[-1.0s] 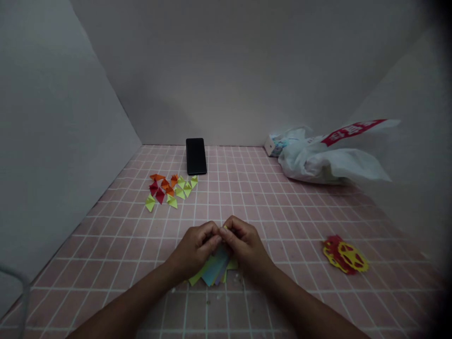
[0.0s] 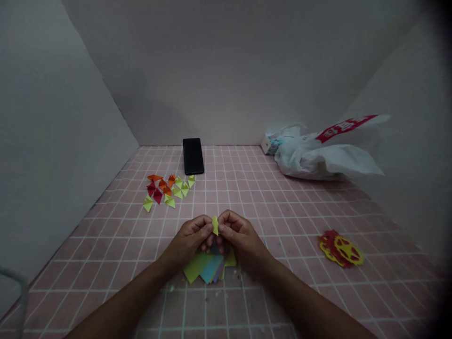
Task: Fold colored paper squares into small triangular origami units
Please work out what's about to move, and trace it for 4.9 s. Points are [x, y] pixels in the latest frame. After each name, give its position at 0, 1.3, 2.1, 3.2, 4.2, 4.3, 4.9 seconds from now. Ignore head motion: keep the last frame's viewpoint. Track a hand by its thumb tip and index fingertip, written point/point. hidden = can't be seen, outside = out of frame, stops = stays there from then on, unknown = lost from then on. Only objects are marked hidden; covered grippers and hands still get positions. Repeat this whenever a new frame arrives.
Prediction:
small yellow folded origami paper: [215, 226] [214, 228] [213, 229] [213, 235] stops
left hand: [215, 224]/[213, 235] [215, 228]/[211, 224] [214, 229]/[213, 220] [214, 230]/[212, 229] stops

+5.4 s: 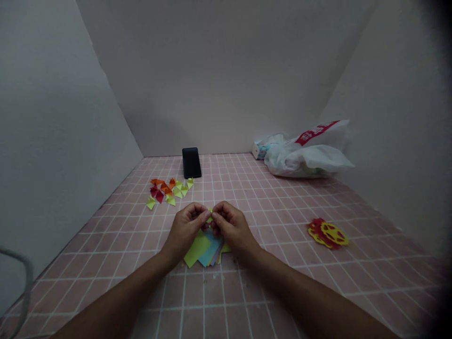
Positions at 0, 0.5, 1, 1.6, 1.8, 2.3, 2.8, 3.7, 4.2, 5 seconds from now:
left hand: [211, 212]/[208, 215] [210, 213]/[208, 217] [211, 216]/[208, 219] [210, 213]/[208, 216] [210, 212]/[208, 216] [209, 212]/[208, 216] [208, 212]/[205, 222] [215, 219]/[214, 226] [214, 218]/[210, 227] [194, 199]/[191, 204]
right hand: [210, 214]/[213, 217] [211, 212]/[213, 218] [211, 217]/[213, 221] [211, 211]/[213, 214] [209, 212]/[211, 216] [210, 213]/[212, 219] [213, 212]/[216, 222] [217, 207]/[219, 220] [216, 207]/[216, 221] unknown

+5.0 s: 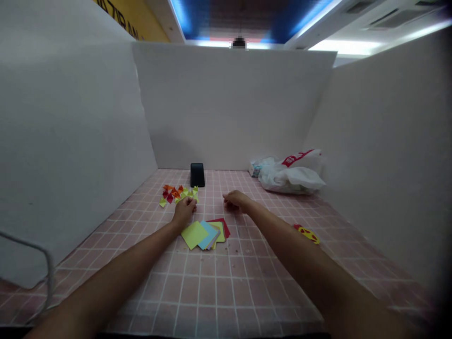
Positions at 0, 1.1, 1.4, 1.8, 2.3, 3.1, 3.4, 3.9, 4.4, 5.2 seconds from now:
left hand: [198, 201]/[195, 205] [210, 198]/[213, 198] [210, 193]/[214, 198] [214, 197]/[215, 199] [215, 203]/[211, 191] [212, 201]/[211, 199] [210, 198]/[208, 198] stops

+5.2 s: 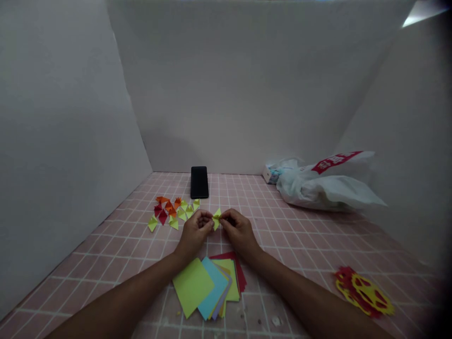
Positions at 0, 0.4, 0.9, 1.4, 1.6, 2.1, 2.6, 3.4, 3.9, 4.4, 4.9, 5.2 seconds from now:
small yellow folded origami paper: [216, 218] [217, 220] [217, 222] [217, 220] [217, 222] [216, 221] [217, 220] [217, 222] [216, 223] [215, 230] stops
left hand: [215, 222]/[212, 218] [214, 222]/[215, 219] [213, 218]/[215, 222] [215, 218]/[215, 221] [216, 219]/[216, 221] [216, 218]/[215, 223] [218, 221]/[215, 224] [216, 220]/[214, 226] [213, 219]/[211, 216] [212, 225]/[212, 227] stops
right hand: [222, 220]/[219, 221] [222, 221]/[220, 222] [223, 223]/[219, 228] [223, 222]/[219, 227] [223, 222]/[219, 227] [221, 223]/[219, 228] [222, 222]/[219, 228] [222, 222]/[220, 228] [223, 221]/[220, 224] [219, 224]/[216, 227] stops

